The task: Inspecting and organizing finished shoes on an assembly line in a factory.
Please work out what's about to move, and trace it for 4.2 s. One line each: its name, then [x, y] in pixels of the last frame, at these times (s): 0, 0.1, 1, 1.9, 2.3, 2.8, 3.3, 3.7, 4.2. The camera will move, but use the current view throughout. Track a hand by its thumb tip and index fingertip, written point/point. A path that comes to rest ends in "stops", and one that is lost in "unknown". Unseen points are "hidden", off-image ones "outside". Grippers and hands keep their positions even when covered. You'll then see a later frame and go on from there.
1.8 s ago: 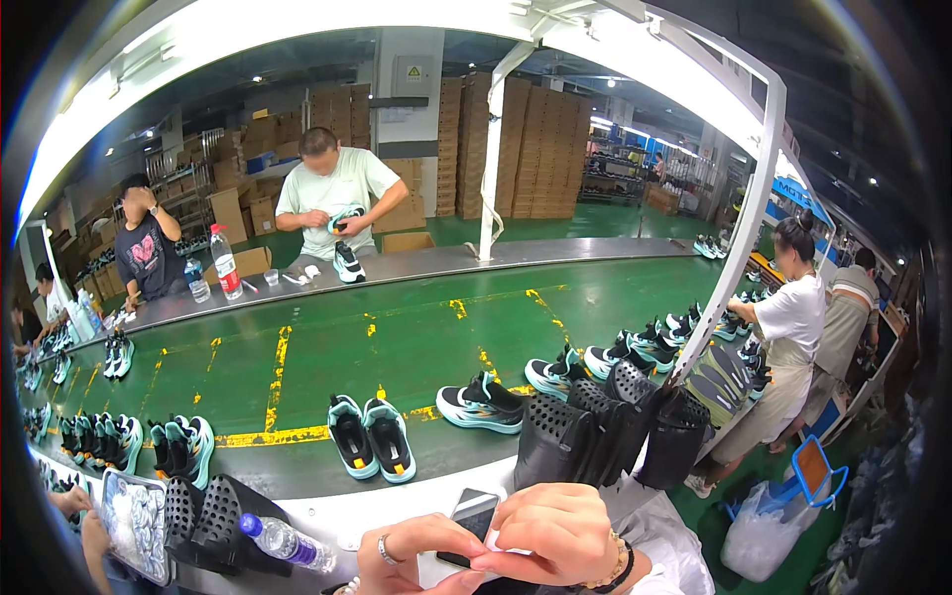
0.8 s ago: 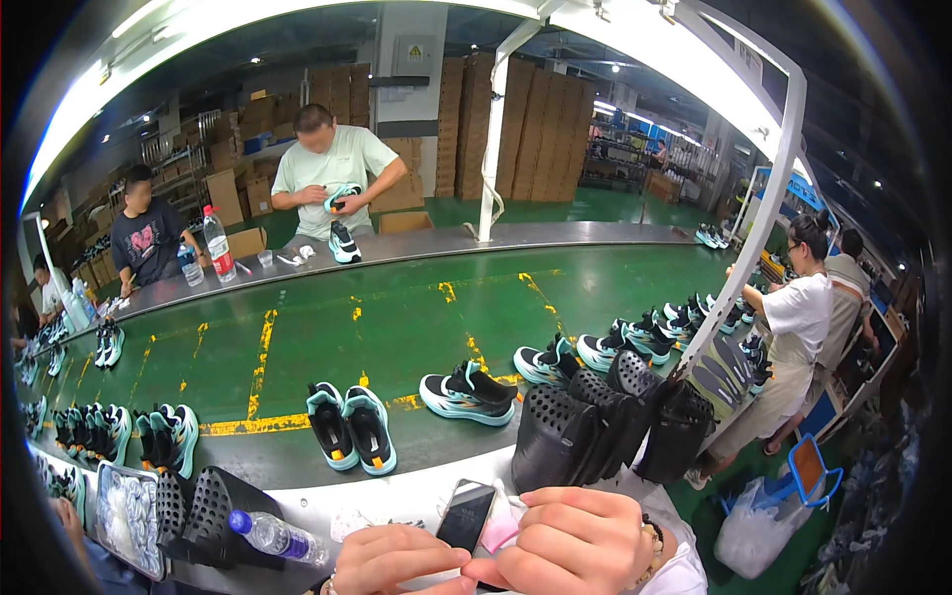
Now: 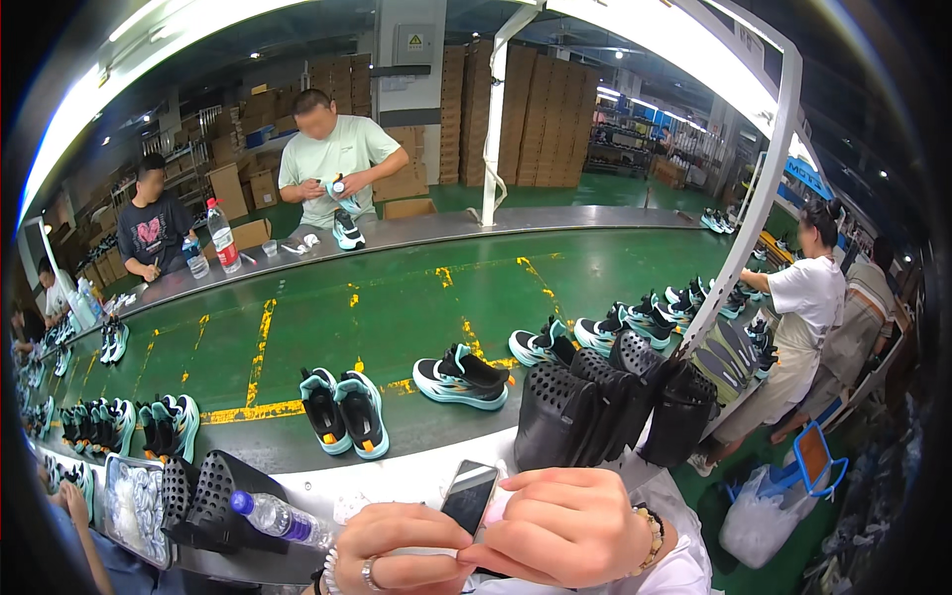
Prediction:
left hand: [480, 559]/[455, 562] [483, 557]/[451, 564] [477, 555]/[451, 564] [456, 569]/[440, 555] [522, 551]/[524, 539] [556, 557]/[559, 548] [519, 536]/[529, 514] [499, 516]/[497, 502] [503, 509]/[498, 497]
right hand: [471, 551]/[501, 534] [468, 555]/[507, 540] [477, 541]/[504, 541] [466, 551]/[511, 528] [541, 559]/[560, 578] [572, 584]/outside [536, 533]/[562, 560] [516, 492]/[533, 539] [513, 497]/[473, 538]

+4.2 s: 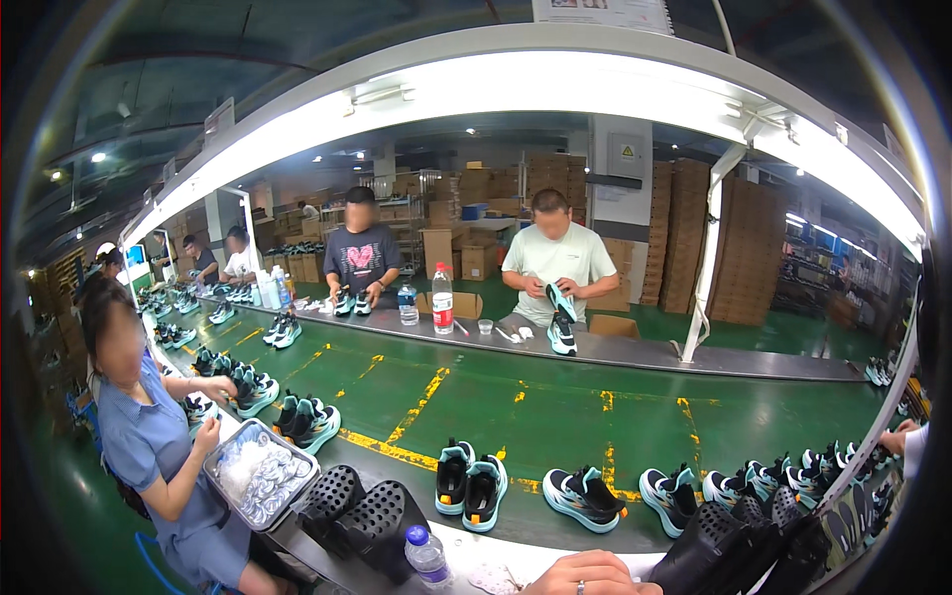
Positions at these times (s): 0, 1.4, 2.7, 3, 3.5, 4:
black and turquoise sneaker: [583, 500] [583, 500] [574, 492] [562, 490] [607, 503] [618, 498]
left hand: outside/[631, 594] outside [617, 510]/[603, 500] [609, 516]/[590, 513] [636, 519]/[619, 518] [634, 508]/[627, 505]

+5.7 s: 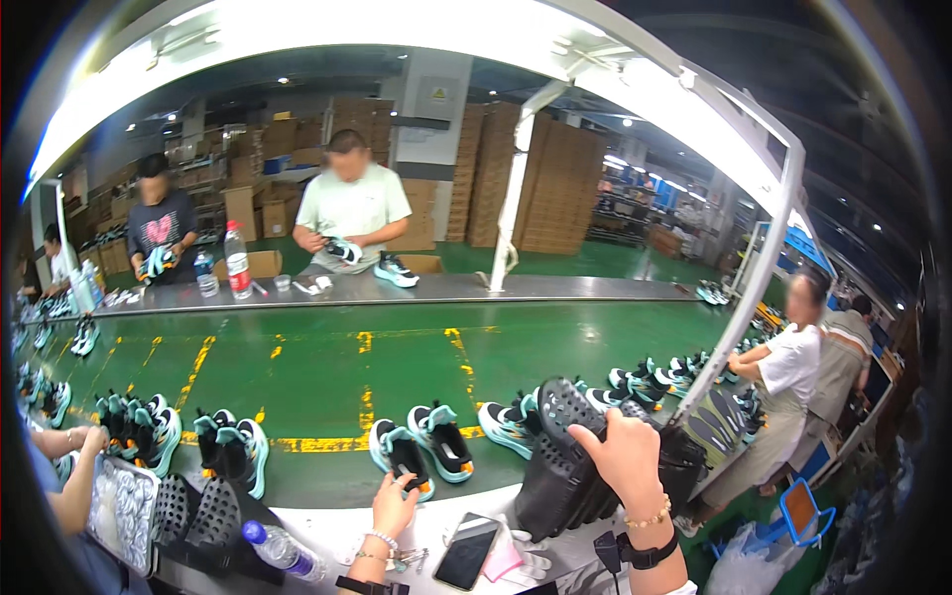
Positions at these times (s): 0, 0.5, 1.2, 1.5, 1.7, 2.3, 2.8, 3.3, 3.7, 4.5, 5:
black and turquoise sneaker: [442, 442] [442, 442] [442, 442] [442, 442] [442, 442] [431, 436] [431, 449] [427, 439] [429, 437] [409, 436] [409, 436]
black and turquoise sneaker: [507, 425] [507, 425] [507, 425] [507, 425] [507, 425] [507, 425] [507, 425] [507, 425] [507, 425] [481, 434] [472, 425]
black perforated shoe insert: [568, 412] [405, 443] hidden hidden hidden hidden hidden hidden hidden hidden hidden
black perforated shoe insert: hidden hidden hidden hidden [645, 421] [633, 399] [432, 436] hidden hidden hidden hidden
black perforated shoe insert: hidden hidden hidden hidden hidden hidden hidden hidden [597, 429] [498, 435] hidden
left hand: [417, 492]/[413, 476] [412, 496]/[413, 481] [433, 474]/[426, 469] [415, 451]/[390, 421] [416, 449]/[394, 429] [451, 470]/[438, 462] [446, 481]/[433, 468] [428, 486]/[419, 475] [435, 456]/[429, 433] [477, 472]/[467, 458] [459, 476]/[454, 462]
right hand: [572, 430]/[609, 432] [396, 456]/[411, 456] [437, 474]/[444, 463] [625, 428]/[636, 409] [615, 443]/[626, 425] [633, 427]/[652, 408] [430, 450]/[448, 445] [419, 449]/[422, 448] [540, 437]/[548, 428] [501, 436]/[525, 436] [450, 439]/[449, 443]

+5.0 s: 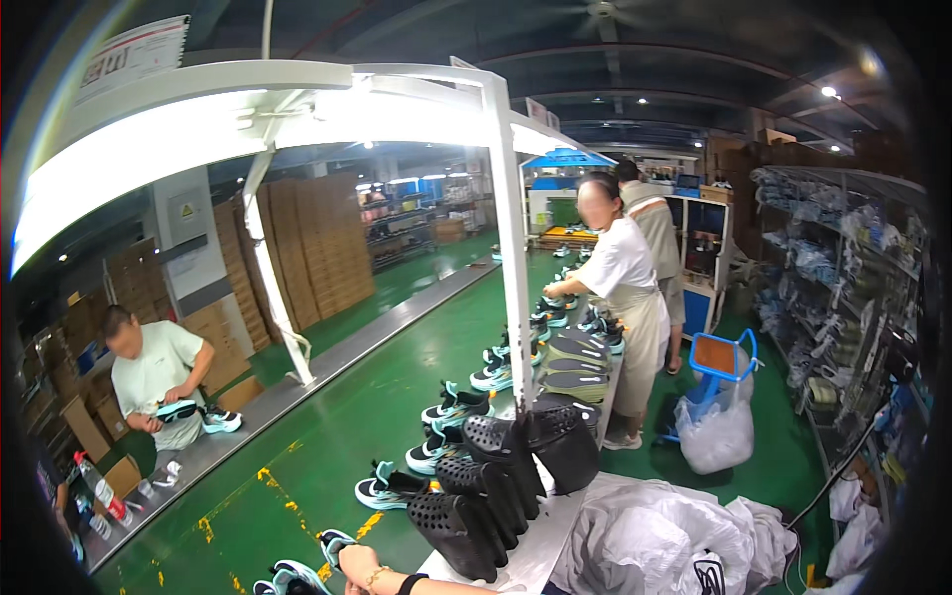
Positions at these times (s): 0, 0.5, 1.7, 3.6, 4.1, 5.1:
black and turquoise sneaker: [338, 550] [345, 547] outside stops
black and turquoise sneaker: [390, 488] [390, 488] [366, 554] outside stops
left hand: [378, 587]/[364, 577] [365, 581]/[352, 570] [391, 572]/[378, 562] outside outside outside
right hand: [346, 559]/[349, 562] [344, 578]/[354, 576] [381, 551]/[384, 523] outside outside outside

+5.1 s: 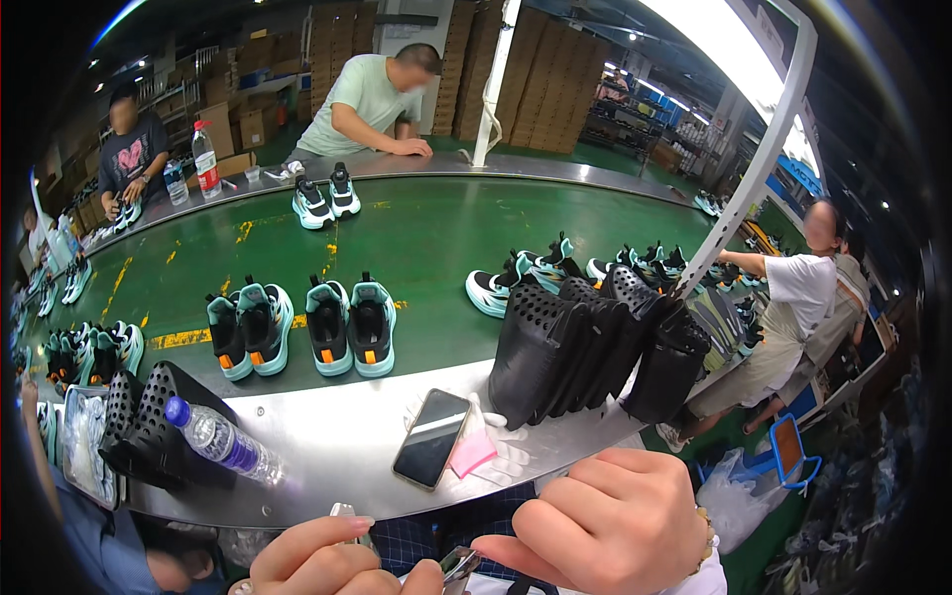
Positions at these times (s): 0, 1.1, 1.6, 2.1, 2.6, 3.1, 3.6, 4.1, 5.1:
keys with nail clipper and tag: [445, 567] [454, 550] [456, 548] [456, 543] [458, 544] [460, 537] [477, 533] [487, 525] [500, 514]
left hand: [428, 593]/[435, 571] [432, 572]/[443, 546] [434, 576]/[440, 541] [439, 573]/[441, 535] [431, 575]/[444, 530] [436, 566]/[445, 523] [458, 550]/[462, 519] [476, 540]/[477, 516] [477, 537]/[493, 499]
right hand: [496, 539]/[548, 525] [491, 522]/[529, 510] [492, 522]/[523, 504] unknown

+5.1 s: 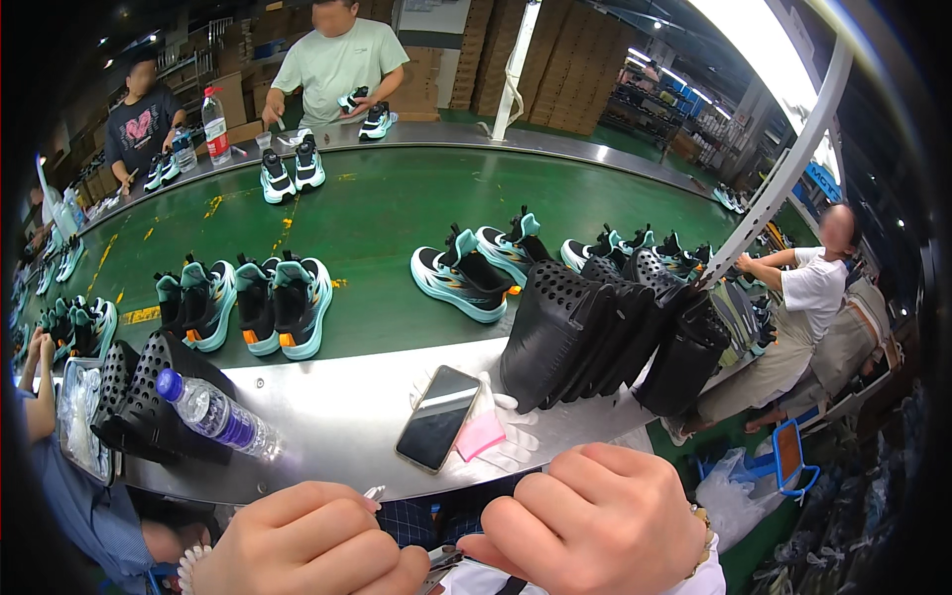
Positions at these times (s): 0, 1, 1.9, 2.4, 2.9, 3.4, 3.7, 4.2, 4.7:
keys with nail clipper and tag: [442, 559] [462, 545] [461, 525] [392, 431] [408, 393] [430, 388] [450, 383] [502, 369] [502, 369]
left hand: [403, 589]/[419, 558] [442, 566]/[440, 543] [458, 541]/[443, 525] [404, 436]/[385, 427] [413, 409]/[400, 392] [443, 404]/[442, 385] [522, 399]/[532, 382] [585, 469]/[606, 451] [623, 495]/[644, 475]
right hand: [485, 531]/[519, 516] [518, 514]/[556, 504] [524, 483]/[534, 485] [549, 479]/[562, 471] [554, 440]/[567, 431] [570, 385]/[592, 379] [565, 396]/[586, 378] [603, 471]/[606, 430] [629, 518]/[627, 491]

